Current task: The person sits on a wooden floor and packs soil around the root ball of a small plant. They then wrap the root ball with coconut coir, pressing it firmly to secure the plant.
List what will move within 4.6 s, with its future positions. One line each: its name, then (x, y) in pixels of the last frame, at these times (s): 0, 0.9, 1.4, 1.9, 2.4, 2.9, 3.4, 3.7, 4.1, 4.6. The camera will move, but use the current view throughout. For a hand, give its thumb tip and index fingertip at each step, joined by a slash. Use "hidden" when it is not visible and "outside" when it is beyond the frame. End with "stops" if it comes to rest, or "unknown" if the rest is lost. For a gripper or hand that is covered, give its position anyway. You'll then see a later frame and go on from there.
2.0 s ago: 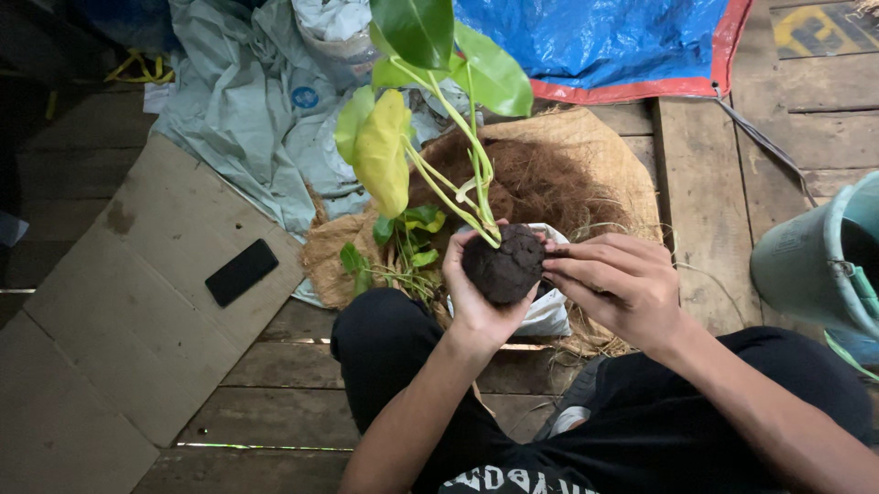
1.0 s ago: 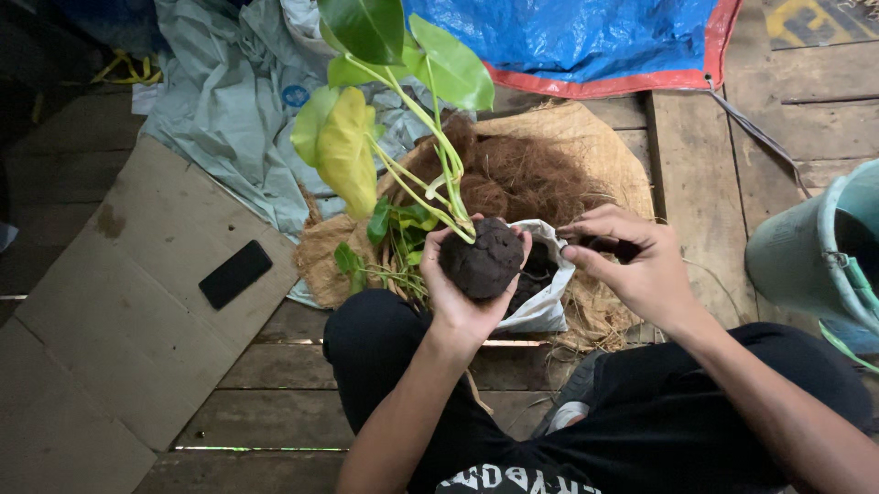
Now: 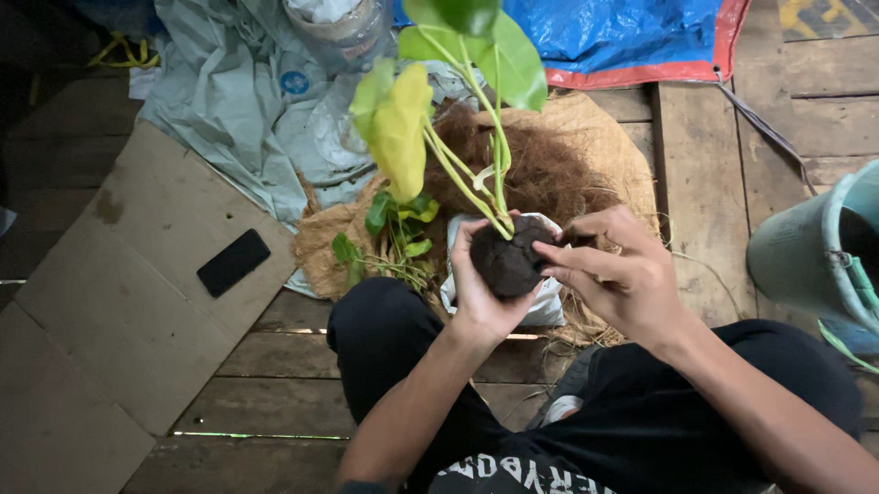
leafy plant with soil root ball: (510, 252) (510, 238) (508, 236) (503, 235) (500, 235) (530, 238) (520, 243) (490, 235) (478, 230) (461, 221)
left hand: (480, 221)/(514, 212) (477, 206)/(518, 200) (476, 205)/(510, 198) (472, 200)/(507, 195) (467, 203)/(504, 198) (500, 213)/(534, 209) (489, 215)/(532, 206) (459, 210)/(493, 199) (445, 201)/(476, 189) (429, 195)/(454, 178)
right hand: (555, 276)/(544, 245) (544, 288)/(535, 235) (552, 280)/(548, 227) (547, 272)/(540, 225) (543, 274)/(532, 240) (505, 263)/(514, 192) (499, 264)/(530, 158) (572, 199)/(555, 175) (536, 250)/(533, 215) (536, 255)/(538, 230)

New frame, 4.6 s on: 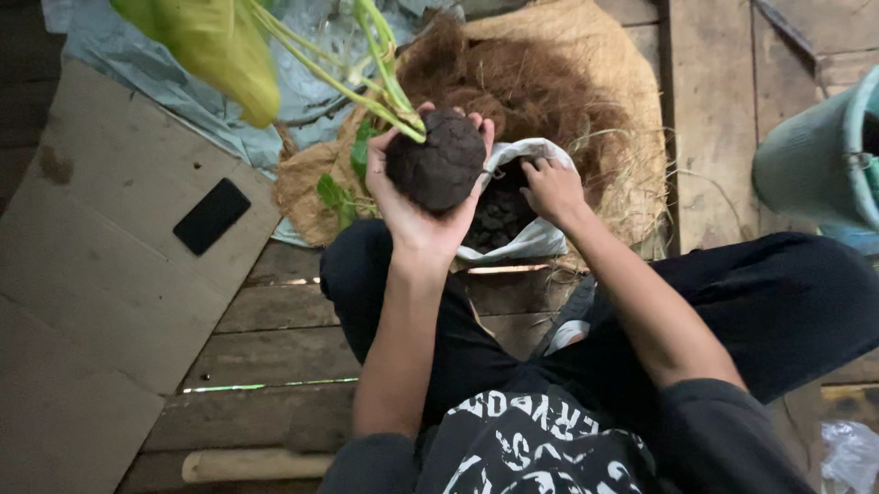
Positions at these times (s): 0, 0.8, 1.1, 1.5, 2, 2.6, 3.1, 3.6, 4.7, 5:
left hand: (395, 129)/(424, 107) (391, 128)/(427, 106) (393, 130)/(426, 109) (397, 134)/(429, 116) (398, 134)/(429, 115) (396, 131)/(426, 114) (399, 134)/(428, 118) (402, 139)/(432, 124) (409, 136)/(442, 119) (410, 137)/(439, 122)
right hand: (522, 191)/(523, 163) (508, 200)/(518, 169) (505, 201)/(520, 180) (510, 207)/(520, 184) (507, 216)/(516, 183) (512, 205)/(516, 190) (512, 205)/(515, 185) (527, 210)/(526, 171) (513, 195)/(526, 169) (505, 200)/(518, 172)

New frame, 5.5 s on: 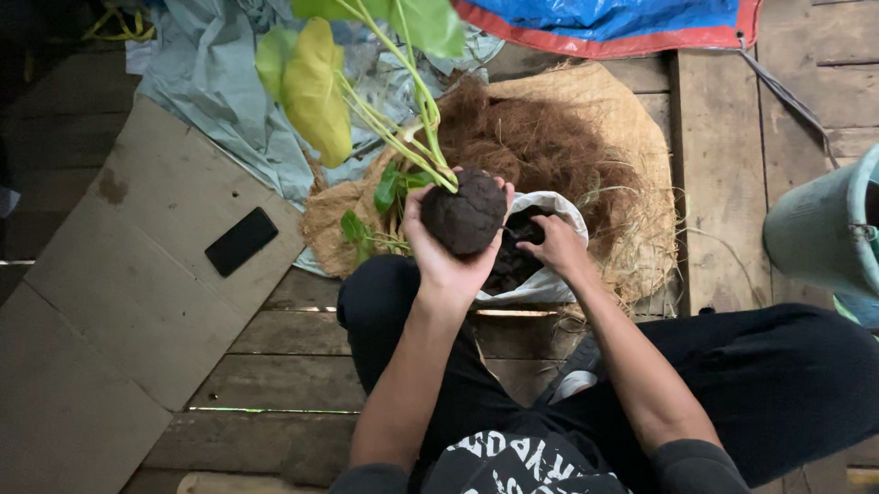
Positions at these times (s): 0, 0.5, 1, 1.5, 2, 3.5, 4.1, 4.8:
leafy plant with soil root ball: (463, 211) (472, 208) (467, 210) (461, 209) (465, 212) (490, 191) (523, 182) (548, 191)
clump of dark soil: hidden hidden hidden hidden hidden (580, 187) (598, 146) (611, 181)
left hand: (428, 186)/(454, 171) (435, 182)/(464, 168) (434, 184)/(459, 165) (426, 186)/(453, 172) (428, 187)/(455, 175) (455, 162)/(484, 146) (478, 149)/(525, 124) (498, 155)/(561, 140)
right hand: (522, 246)/(535, 218) (526, 248)/(531, 220) (536, 252)/(539, 224) (536, 252)/(544, 224) (530, 247)/(543, 223) (616, 193)/(577, 156) (621, 170)/(604, 124) (620, 217)/(623, 161)

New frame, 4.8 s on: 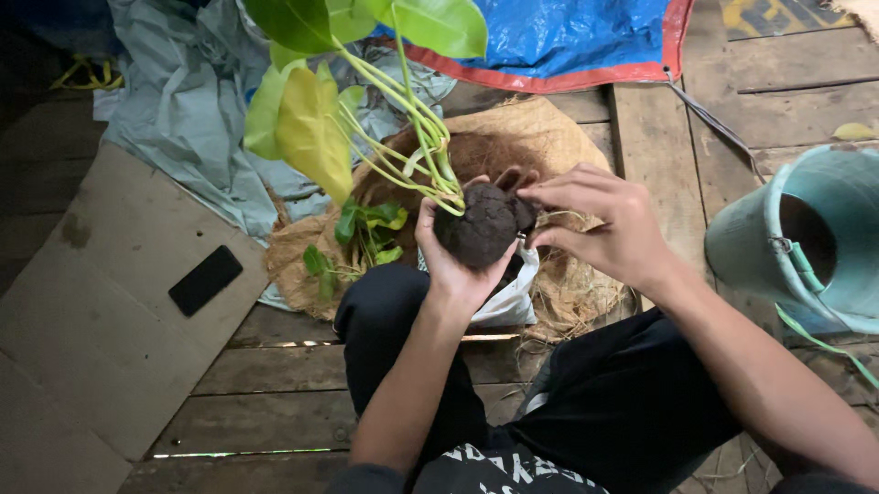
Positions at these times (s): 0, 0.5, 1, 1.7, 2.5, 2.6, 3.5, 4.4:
leafy plant with soil root ball: (477, 224) (485, 228) (478, 229) (478, 240) (477, 231) (479, 233) (492, 238) (507, 252)
left hand: (430, 194)/(482, 179) (447, 198)/(488, 184) (436, 200)/(479, 185) (433, 206)/(480, 196) (438, 200)/(482, 186) (439, 201)/(483, 188) (448, 202)/(496, 195) (461, 208)/(517, 212)
right hand: (536, 244)/(530, 195) (538, 235)/(537, 203) (530, 237)/(523, 205) (529, 246)/(515, 210) (529, 244)/(521, 220) (530, 245)/(523, 220) (551, 250)/(543, 212) (553, 273)/(544, 198)

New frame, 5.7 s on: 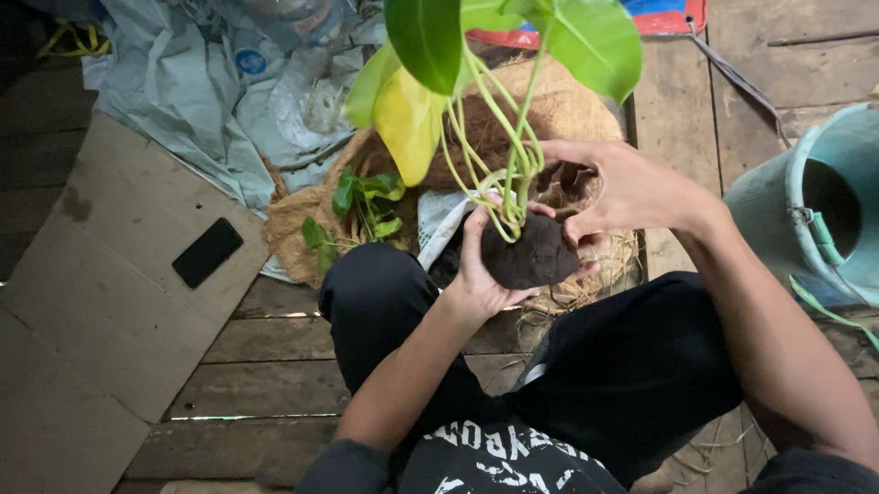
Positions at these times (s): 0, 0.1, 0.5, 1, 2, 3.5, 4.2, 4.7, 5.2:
leafy plant with soil root ball: (529, 247) (525, 245) (500, 219) (488, 217) (485, 218) (495, 201) (549, 182) (531, 177) (504, 189)
left hand: (479, 201)/(546, 215) (483, 194)/(545, 206) (462, 189)/(506, 176) (451, 187)/(487, 171) (435, 184)/(486, 174) (452, 177)/(486, 162) (482, 181)/(519, 145) (467, 150)/(514, 117) (440, 173)/(473, 127)
right hand: (574, 236)/(538, 150) (570, 232)/(539, 146) (561, 232)/(542, 159) (543, 222)/(530, 191) (535, 235)/(524, 199) (532, 199)/(542, 129) (495, 204)/(537, 143) (486, 205)/(520, 139) (462, 222)/(488, 147)

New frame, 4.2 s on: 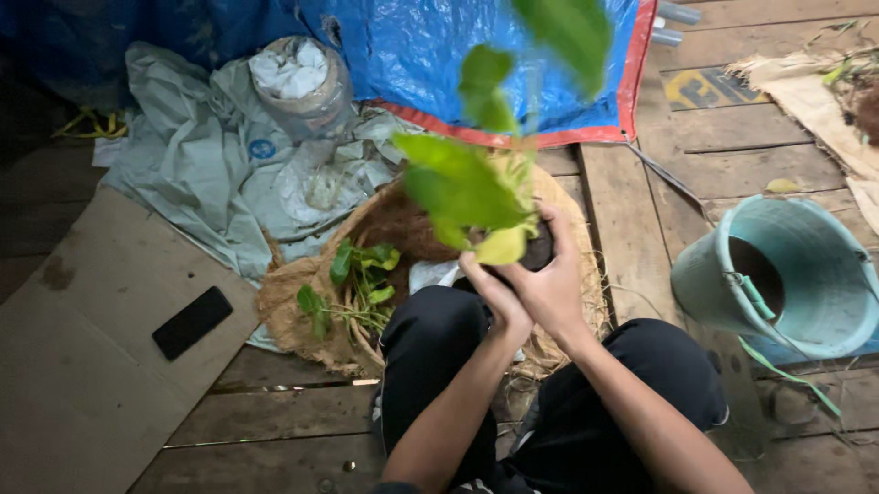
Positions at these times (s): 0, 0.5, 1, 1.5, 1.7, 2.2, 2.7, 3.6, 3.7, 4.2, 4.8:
leafy plant with soil root ball: (529, 242) (514, 237) (492, 247) (486, 257) (482, 253) (473, 248) (464, 262) (455, 257) (457, 255) (472, 259) (490, 247)
left hand: (471, 243)/(500, 216) (459, 217)/(496, 193) (437, 236)/(463, 201) (436, 238)/(467, 203) (431, 238)/(463, 199) (426, 227)/(459, 211) (418, 236)/(454, 222) (404, 245)/(425, 223) (404, 250)/(430, 218) (426, 249)/(445, 212) (452, 268)/(448, 201)
right hand: (489, 256)/(519, 209) (481, 256)/(506, 206) (462, 270)/(481, 212) (461, 280)/(475, 227) (456, 283)/(469, 223) (470, 284)/(451, 201) (480, 303)/(458, 215) (445, 296)/(451, 211) (438, 295)/(449, 213) (457, 298)/(452, 218) (476, 283)/(471, 221)

